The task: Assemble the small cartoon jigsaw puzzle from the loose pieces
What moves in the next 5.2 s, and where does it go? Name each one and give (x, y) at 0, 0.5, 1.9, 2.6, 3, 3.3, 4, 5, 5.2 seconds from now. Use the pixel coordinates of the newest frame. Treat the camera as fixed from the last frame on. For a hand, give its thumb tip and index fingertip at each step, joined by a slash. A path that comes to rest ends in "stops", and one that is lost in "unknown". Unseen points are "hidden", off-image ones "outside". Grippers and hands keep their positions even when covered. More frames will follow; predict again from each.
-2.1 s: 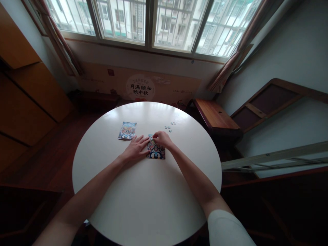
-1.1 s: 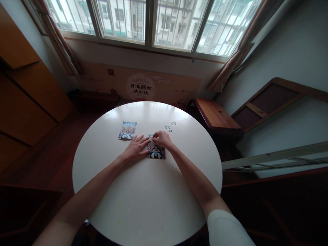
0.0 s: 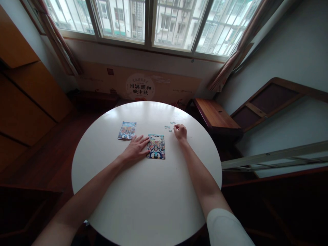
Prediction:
small jigsaw piece: (172, 123) (172, 123) (172, 123) (172, 123) (175, 126) (176, 127) (174, 127) (156, 138) (156, 138)
right hand: (176, 127)/(174, 127) (177, 129)/(174, 129) (173, 130)/(172, 128) (169, 127)/(170, 123) (178, 128)/(174, 126) (176, 129)/(175, 128) (173, 127)/(173, 126) (157, 138)/(155, 139) (158, 138)/(155, 139)

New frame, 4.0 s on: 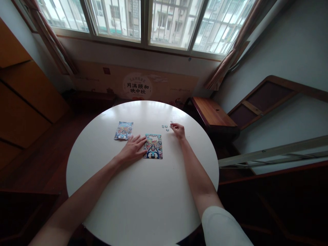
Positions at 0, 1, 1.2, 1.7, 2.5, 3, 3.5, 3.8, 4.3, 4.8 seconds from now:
small jigsaw piece: (171, 126) (153, 137) stops
right hand: (171, 126)/(170, 125) (154, 138)/(152, 138) (155, 138)/(152, 138) (154, 138)/(152, 138) (154, 139)/(153, 138) (167, 127)/(170, 121) (167, 127)/(170, 122) (172, 128)/(172, 124) (173, 128)/(172, 128) (173, 129)/(173, 128)

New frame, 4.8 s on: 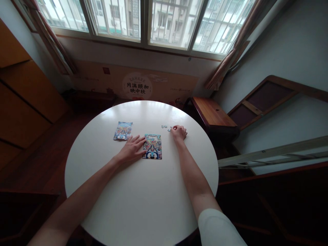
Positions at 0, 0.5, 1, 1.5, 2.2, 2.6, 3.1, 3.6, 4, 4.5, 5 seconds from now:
small jigsaw piece: (173, 128) (173, 127) (172, 124) (162, 127) (156, 139) stops
right hand: (173, 129)/(173, 129) (172, 128)/(172, 127) (174, 126)/(171, 123) (161, 128)/(161, 127) (156, 140)/(155, 139) (156, 140)/(155, 139) (157, 140)/(157, 139) (159, 132)/(159, 133) (170, 128)/(169, 128) (168, 132)/(170, 130) (169, 132)/(170, 131)

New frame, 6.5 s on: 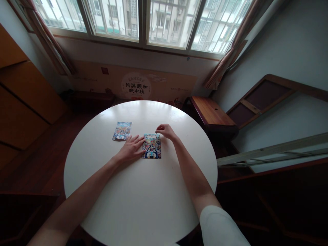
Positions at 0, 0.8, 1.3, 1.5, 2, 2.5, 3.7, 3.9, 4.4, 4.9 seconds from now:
small jigsaw piece: (156, 132) (149, 135) stops
right hand: (156, 131)/(156, 131) (149, 135)/(149, 135) (150, 134)/(150, 134) (150, 135)/(150, 135) (150, 136)/(150, 136) (152, 132)/(151, 132) (161, 130)/(163, 131) (160, 131)/(164, 131) (164, 132)/(164, 131) (160, 131)/(160, 130)

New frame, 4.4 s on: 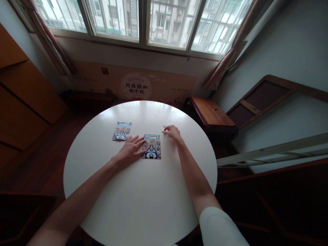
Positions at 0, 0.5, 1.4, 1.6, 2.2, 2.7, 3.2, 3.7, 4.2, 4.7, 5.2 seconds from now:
small jigsaw piece: (163, 132) (159, 131) (153, 136) (153, 136) (152, 133) (153, 134) stops
right hand: (164, 132)/(164, 131) (160, 132)/(160, 131) (153, 136)/(151, 136) (153, 136)/(152, 136) (154, 134)/(150, 133) (152, 135)/(152, 134) (152, 136)/(151, 136) (153, 135)/(152, 135) (155, 131)/(154, 130) (165, 129)/(165, 124) (165, 129)/(165, 127)

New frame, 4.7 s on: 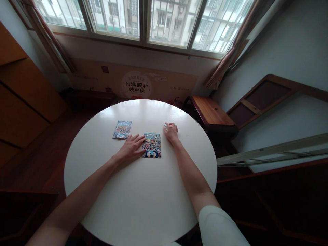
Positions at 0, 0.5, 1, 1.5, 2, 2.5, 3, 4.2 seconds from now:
small jigsaw piece: (165, 126) (165, 127) (164, 129) (157, 131) (155, 134) stops
right hand: (165, 128)/(166, 123) (165, 128)/(165, 126) (164, 128)/(165, 128) (157, 131)/(156, 130) (156, 135)/(154, 135) (156, 136)/(154, 135) (156, 136)/(156, 135) (158, 130)/(158, 131)

